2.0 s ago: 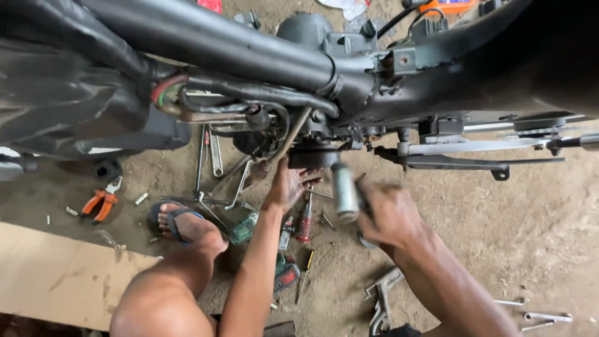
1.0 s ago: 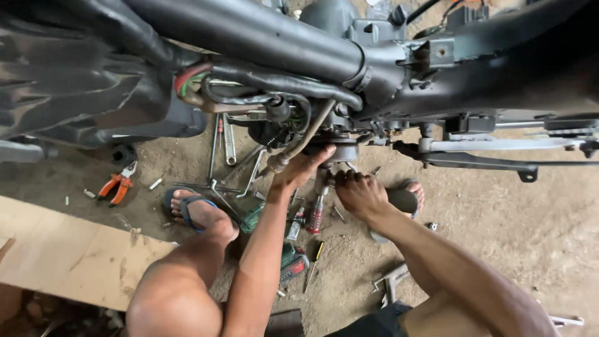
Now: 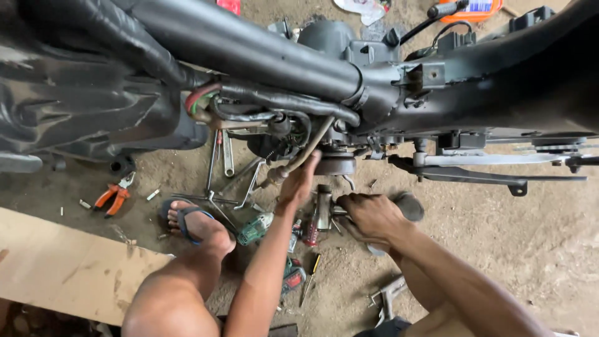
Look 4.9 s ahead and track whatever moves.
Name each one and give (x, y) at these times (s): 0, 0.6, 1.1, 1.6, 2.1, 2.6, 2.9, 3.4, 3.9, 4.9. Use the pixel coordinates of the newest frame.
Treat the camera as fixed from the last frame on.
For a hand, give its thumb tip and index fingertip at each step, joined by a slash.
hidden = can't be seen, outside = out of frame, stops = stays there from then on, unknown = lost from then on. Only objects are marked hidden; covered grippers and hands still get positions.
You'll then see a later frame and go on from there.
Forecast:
steel hammer with black handle: (365, 207) (370, 211) (364, 219) (375, 218) (374, 206) (376, 200) (384, 206) (362, 211) (341, 205) (348, 209)
left hand: (333, 159)/(323, 149) (296, 155)/(281, 135) (303, 158)/(287, 139) (308, 152)/(300, 141) (307, 157)/(289, 140) (311, 156)/(296, 135) (312, 157)/(296, 130) (318, 150)/(297, 135) (316, 151)/(299, 139) (310, 160)/(293, 139)
right hand: (346, 223)/(352, 209) (344, 216)/(354, 201) (344, 216)/(347, 213) (361, 216)/(359, 215) (362, 210)/(357, 202) (360, 218)/(363, 201) (370, 214)/(370, 191) (378, 192)/(381, 196) (348, 196)/(348, 198) (351, 199)/(356, 200)

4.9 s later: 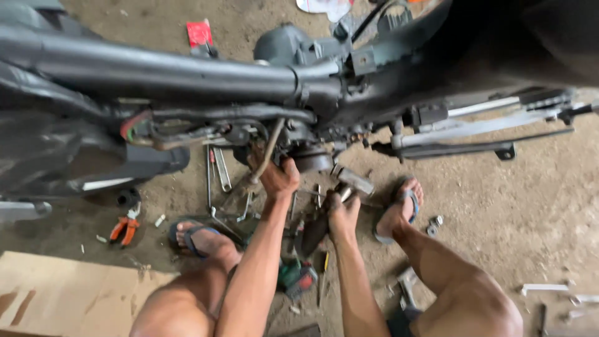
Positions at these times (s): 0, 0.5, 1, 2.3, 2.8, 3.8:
steel hammer with black handle: (334, 204) (341, 248) (346, 244) (337, 206) stops
left hand: (284, 162)/(264, 145) (300, 156)/(285, 163) (287, 155)/(292, 164) (268, 159)/(260, 156) (241, 163)/(235, 156) (221, 161)/(214, 153)
right hand: (335, 194)/(342, 194) (350, 235)/(350, 239) (348, 238)/(353, 242) (308, 172)/(335, 164) (280, 174)/(333, 155) (282, 180)/(333, 155)

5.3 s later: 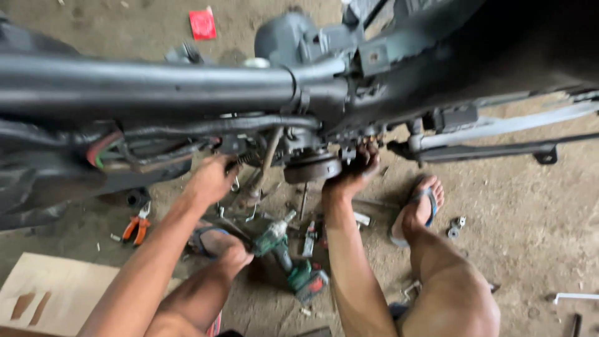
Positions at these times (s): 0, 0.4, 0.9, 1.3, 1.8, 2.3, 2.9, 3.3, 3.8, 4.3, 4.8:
left hand: (235, 169)/(234, 161) (256, 169)/(251, 160) (263, 152)/(268, 143) (296, 165)/(287, 155) (267, 149)/(257, 134) (260, 141)/(245, 122) (259, 144)/(250, 123) (255, 149)/(255, 138) (289, 163)/(283, 153) (271, 155)/(267, 148) (260, 162)/(253, 142)
right hand: (377, 151)/(368, 143) (372, 140)/(363, 141) (363, 148)/(360, 135) (362, 149)/(358, 137) (427, 149)/(421, 139) (429, 145)/(422, 138) (340, 133)/(331, 130) (325, 149)/(316, 146) (325, 146)/(314, 147) (332, 151)/(321, 147) (372, 161)/(367, 155)

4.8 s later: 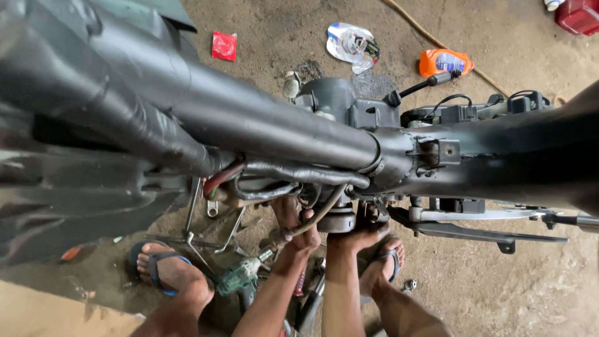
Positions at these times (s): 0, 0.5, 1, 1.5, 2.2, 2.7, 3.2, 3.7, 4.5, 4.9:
left hand: (307, 214)/(299, 190) (303, 213)/(302, 200) (305, 213)/(298, 199) (303, 205)/(301, 195) (302, 209)/(297, 193) (302, 210)/(299, 193) (302, 211)/(301, 194) (302, 212)/(300, 196) (300, 212)/(297, 196) (306, 205)/(312, 197)
right hand: (385, 223)/(381, 217) (356, 212)/(355, 200) (363, 207)/(348, 204) (354, 211)/(355, 198) (354, 215)/(347, 197) (351, 204)/(357, 198) (355, 203)/(348, 196) (357, 209)/(347, 199) (356, 206)/(344, 200) (355, 208)/(355, 196)

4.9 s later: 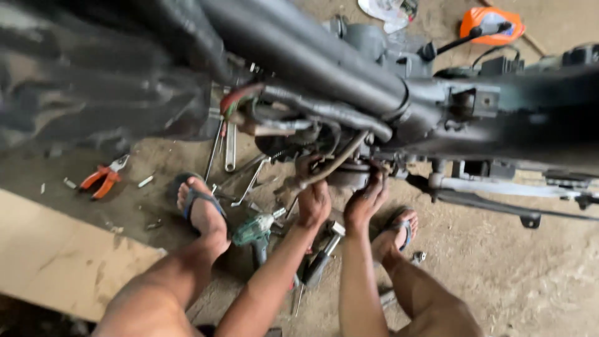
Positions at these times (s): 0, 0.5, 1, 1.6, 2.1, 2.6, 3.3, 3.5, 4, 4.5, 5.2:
steel hammer with black handle: (325, 253) (325, 253) (325, 253) (325, 253) (325, 253) (325, 253) (325, 253) (325, 253) (325, 253) (320, 250) (343, 230)
round metal engine flywheel: (346, 177) (338, 183) (336, 179) (336, 179) (336, 180) (336, 180) (336, 180) (336, 181) (339, 175) (332, 175) (338, 166)
left hand: (320, 166)/(327, 159) (330, 192)/(320, 169) (324, 192)/(305, 181) (323, 186)/(307, 183) (323, 180)/(307, 181) (322, 178)/(311, 174) (323, 180)/(312, 166) (323, 182)/(310, 166) (326, 187)/(312, 180) (345, 180)/(329, 167) (316, 154)/(337, 148)
right hand: (371, 172)/(372, 161) (341, 196)/(365, 169) (337, 189)/(361, 168) (337, 188)/(361, 167) (336, 187)/(361, 166) (337, 185)/(362, 163) (338, 186)/(361, 166) (337, 186)/(361, 167) (352, 189)/(361, 179) (325, 240)/(335, 240) (341, 215)/(343, 214)

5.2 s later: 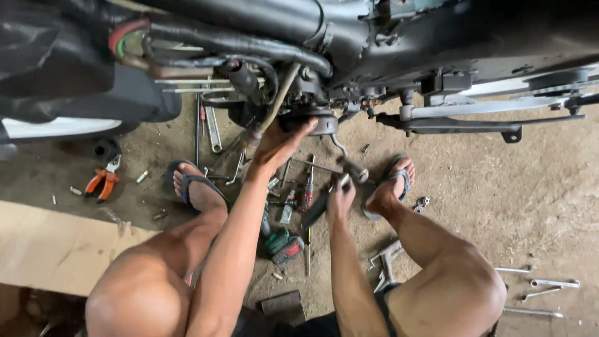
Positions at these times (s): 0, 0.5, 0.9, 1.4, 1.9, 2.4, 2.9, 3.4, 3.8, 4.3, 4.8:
steel hammer with black handle: (334, 190) (339, 178) (337, 175) (327, 176) (330, 178) (348, 179) (358, 181) (349, 177) (356, 168) (359, 171) (326, 184)
left hand: (286, 115)/(307, 106) (331, 125)/(296, 116) (334, 121)/(295, 116) (321, 132)/(319, 120) (341, 118)/(310, 120) (290, 121)/(284, 127) (293, 125)/(296, 127) (297, 118)/(300, 123) (297, 120)/(303, 124) (306, 121)/(295, 119) (338, 120)/(305, 115)
right hand: (332, 177)/(335, 178) (338, 164)/(345, 165) (339, 162)/(342, 163) (332, 162)/(334, 166) (336, 164)/(340, 168) (346, 170)/(342, 172) (348, 180)/(343, 171) (340, 171)/(333, 161) (341, 167)/(337, 159) (370, 142)/(353, 161) (358, 161)/(337, 165)

